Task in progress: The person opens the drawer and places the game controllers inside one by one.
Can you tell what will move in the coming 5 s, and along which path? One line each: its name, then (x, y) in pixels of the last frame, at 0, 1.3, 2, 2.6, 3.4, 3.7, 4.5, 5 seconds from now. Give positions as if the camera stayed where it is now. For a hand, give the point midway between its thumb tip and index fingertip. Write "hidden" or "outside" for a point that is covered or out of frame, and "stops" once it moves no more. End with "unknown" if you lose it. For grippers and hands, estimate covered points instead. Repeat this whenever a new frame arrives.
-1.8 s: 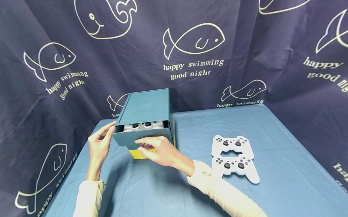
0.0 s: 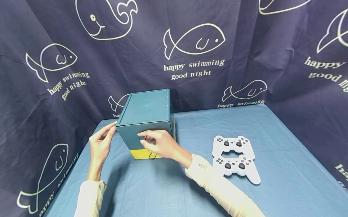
teal plastic drawer: (139, 145) (139, 145) (139, 145) (139, 145) (147, 142) (147, 141) (148, 141) (147, 144)
right hand: (143, 140) (146, 141) (156, 147) (153, 150) (149, 151) (149, 150) (148, 152) (147, 155)

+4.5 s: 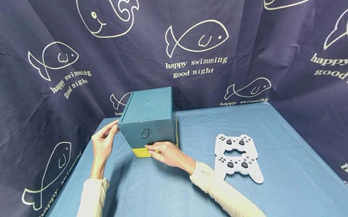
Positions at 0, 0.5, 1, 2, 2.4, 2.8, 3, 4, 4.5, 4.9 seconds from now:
teal plastic drawer: (150, 142) (150, 144) (150, 148) (148, 155) (148, 159) (148, 162) (147, 165) (146, 172) (146, 175) (146, 176)
right hand: (150, 151) (149, 153) (149, 159) (147, 168) (147, 172) (146, 176) (146, 178) (146, 186) (145, 190) (145, 191)

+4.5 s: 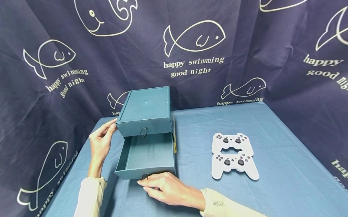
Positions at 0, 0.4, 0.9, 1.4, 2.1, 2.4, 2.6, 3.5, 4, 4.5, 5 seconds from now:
right hand: (144, 188) (144, 189) (144, 189) (145, 193) (167, 189) (186, 170) (199, 158) (245, 136) (252, 139) (252, 141) (249, 143)

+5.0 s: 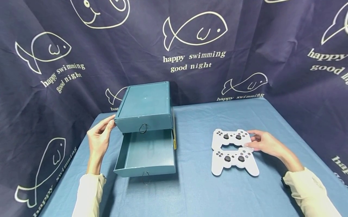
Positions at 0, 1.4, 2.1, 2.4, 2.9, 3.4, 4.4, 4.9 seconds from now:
white game controller: (232, 137) (232, 137) (232, 135) (232, 135) (231, 134) (230, 132) (220, 132) (208, 136)
right hand: (250, 140) (247, 138) (248, 139) (249, 138) (249, 136) (248, 135) (240, 135) (228, 138)

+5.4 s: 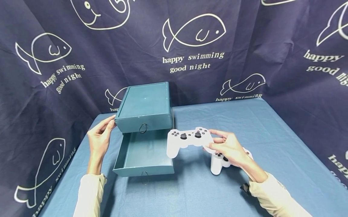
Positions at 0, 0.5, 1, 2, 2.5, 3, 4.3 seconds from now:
white game controller: (190, 137) (189, 137) (185, 139) (168, 144) (165, 144) (163, 145) (160, 145)
right hand: (212, 139) (212, 138) (207, 138) (188, 141) (185, 142) (181, 141) (174, 141)

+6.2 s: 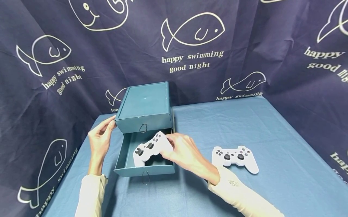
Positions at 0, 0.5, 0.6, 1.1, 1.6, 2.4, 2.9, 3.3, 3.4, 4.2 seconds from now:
right hand: (166, 148) (164, 150) (164, 150) (166, 149) (159, 157) (151, 186) (148, 183) (146, 183) stops

